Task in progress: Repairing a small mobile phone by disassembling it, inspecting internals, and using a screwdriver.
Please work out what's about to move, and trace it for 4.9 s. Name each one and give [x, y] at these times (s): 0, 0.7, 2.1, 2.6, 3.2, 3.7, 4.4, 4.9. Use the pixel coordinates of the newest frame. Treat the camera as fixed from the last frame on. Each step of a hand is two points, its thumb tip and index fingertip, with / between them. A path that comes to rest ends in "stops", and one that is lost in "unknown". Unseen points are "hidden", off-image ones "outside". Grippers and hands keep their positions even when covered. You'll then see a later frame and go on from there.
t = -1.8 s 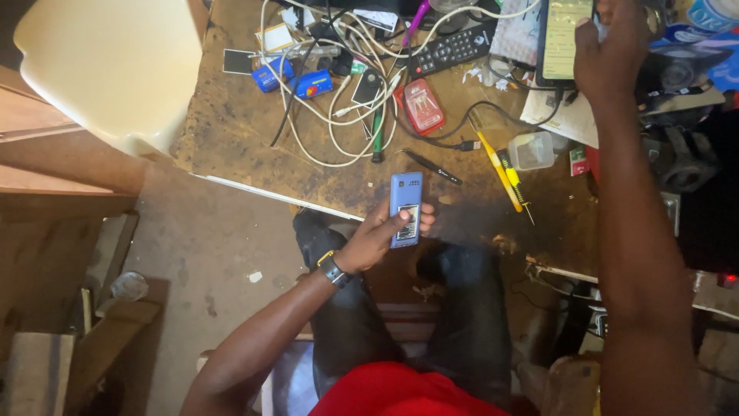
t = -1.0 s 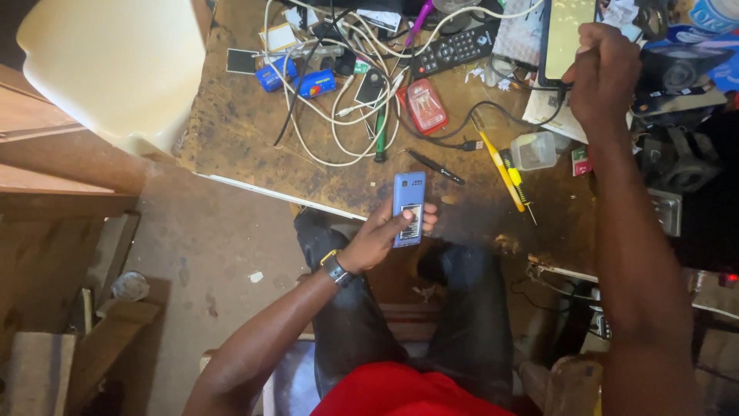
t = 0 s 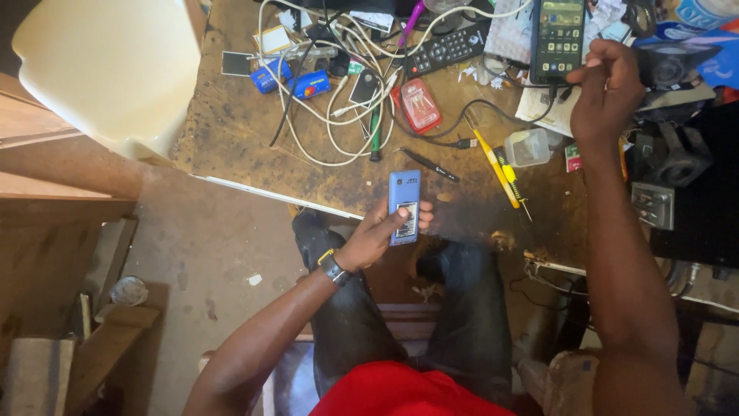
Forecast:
yellow and black screwdriver: [510, 178] [510, 178] [417, 220] [414, 214] [416, 220] [411, 218] [423, 220] [421, 214]
left hand: [405, 210]/[418, 192] [399, 201]/[414, 194] [385, 191]/[413, 191] [386, 194]/[410, 191] [388, 196]/[399, 195] [384, 194]/[400, 193] [389, 198]/[413, 200] [389, 200]/[410, 203]
right hand: [601, 57]/[593, 46] [524, 190]/[522, 181] [408, 214]/[407, 204] [407, 210]/[407, 199] [407, 219]/[408, 203] [406, 217]/[402, 201] [412, 217]/[410, 204] [413, 219]/[407, 207]

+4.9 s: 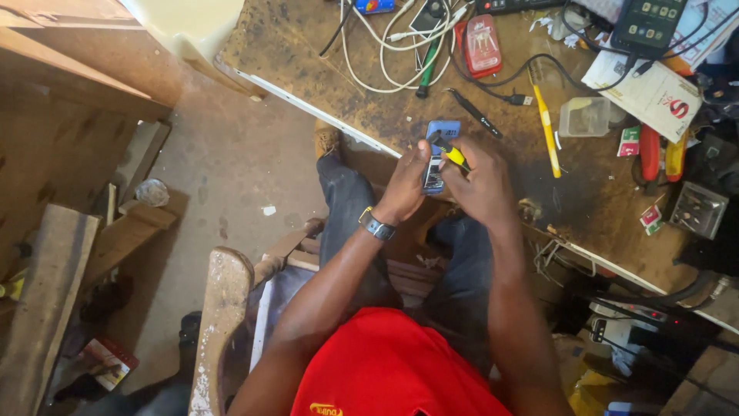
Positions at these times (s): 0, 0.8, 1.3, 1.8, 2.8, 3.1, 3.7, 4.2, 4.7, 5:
small blue mobile phone: [439, 156] [433, 152] [415, 185] [425, 207] [505, 305] [505, 306] [472, 303] [497, 296] [489, 272] [468, 224]
yellow and black screwdriver: [456, 157] [483, 164] [464, 120] [463, 113] stops
left hand: [424, 143]/[444, 152] [414, 136]/[446, 148] [399, 166]/[439, 158] [425, 191]/[438, 173] [487, 303]/[490, 283] [493, 309]/[491, 288] [476, 294]/[472, 307] [496, 301]/[484, 280] [478, 299]/[475, 278] [466, 282]/[467, 274]
right hand: [446, 162]/[442, 148] [463, 167]/[469, 151] [468, 139]/[475, 113] [454, 225]/[456, 211] [513, 315]/[510, 304] [505, 320]/[514, 313] [478, 320]/[485, 305] [486, 321]/[502, 304] [492, 282]/[496, 272] [465, 230]/[473, 224]

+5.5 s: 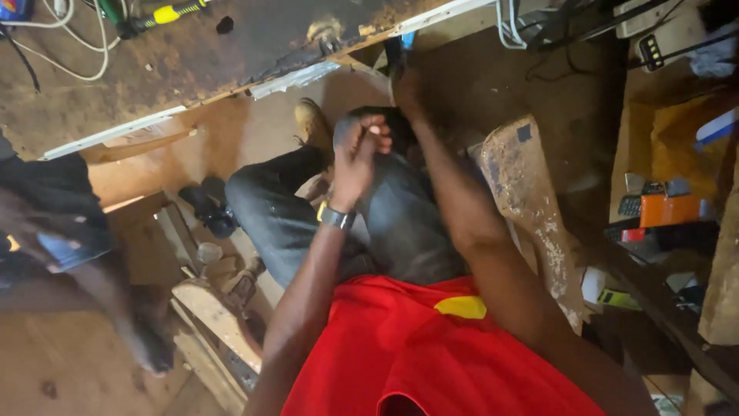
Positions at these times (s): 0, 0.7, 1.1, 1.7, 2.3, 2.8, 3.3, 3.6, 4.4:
small blue mobile phone: [395, 58] [379, 56] hidden hidden hidden hidden hidden hidden hidden
yellow and black screwdriver: [171, 13] [171, 13] [171, 13] [171, 13] [171, 13] [171, 13] [171, 13] [171, 13] outside
red battery charger with clear lid: outside outside outside outside outside outside outside outside [138, 68]
left hand: [374, 129]/[383, 120] [372, 111]/[380, 106] [371, 117]/[379, 109] [373, 120]/[379, 112] [340, 119]/[344, 103] [184, 69]/[196, 55] [171, 77]/[188, 63] [173, 63]/[181, 40] [119, 59]/[112, 35]
right hand: [393, 66]/[397, 62] [385, 61]/[381, 48] [375, 55]/[381, 62] [376, 56]/[383, 57] [385, 96]/[383, 92] outside outside outside [169, 2]/outside

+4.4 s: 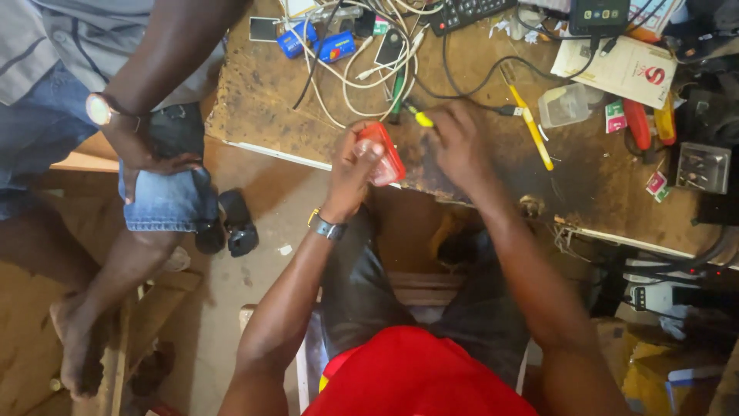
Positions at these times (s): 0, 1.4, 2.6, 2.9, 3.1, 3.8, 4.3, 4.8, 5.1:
yellow and black screwdriver: [425, 120] [413, 135] stops
red battery charger with clear lid: [380, 155] [369, 156] [523, 204] [522, 204] [520, 206] [504, 183] [454, 161] [446, 163] [466, 174]
black phone battery with green stripe: hidden hidden hidden hidden hidden [586, 150] [489, 186] [463, 197] [495, 174]
left hand: [375, 144]/[368, 119] [375, 145]/[365, 121] [533, 202]/[523, 173] [534, 201]/[522, 169] [532, 203]/[521, 171] [507, 195]/[503, 164] [440, 150]/[439, 140] [438, 169]/[421, 135] [457, 192]/[455, 148]
right hand: [426, 128]/[428, 115] [409, 108]/[408, 101] [644, 102]/[639, 78] [628, 99]/[611, 66] [611, 106]/[615, 73] [582, 159]/[598, 135] [497, 184]/[501, 158] [466, 196]/[476, 171] [500, 173]/[503, 148]

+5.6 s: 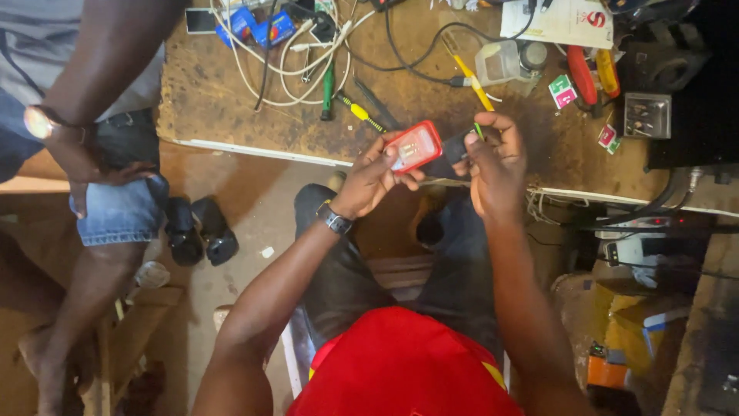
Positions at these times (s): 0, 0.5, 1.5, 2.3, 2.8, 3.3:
black phone battery with green stripe: [463, 143] [452, 142] [439, 134] [444, 130] stops
left hand: [393, 152]/[407, 134] [384, 142]/[407, 151] [383, 133]/[408, 160] [388, 131]/[408, 157] [387, 129]/[408, 155] [383, 133]/[414, 155]
right hand: [471, 136]/[482, 120] [453, 148]/[465, 115] [455, 119]/[445, 113] [457, 115]/[447, 112] [454, 115]/[444, 111] [448, 118]/[437, 111]

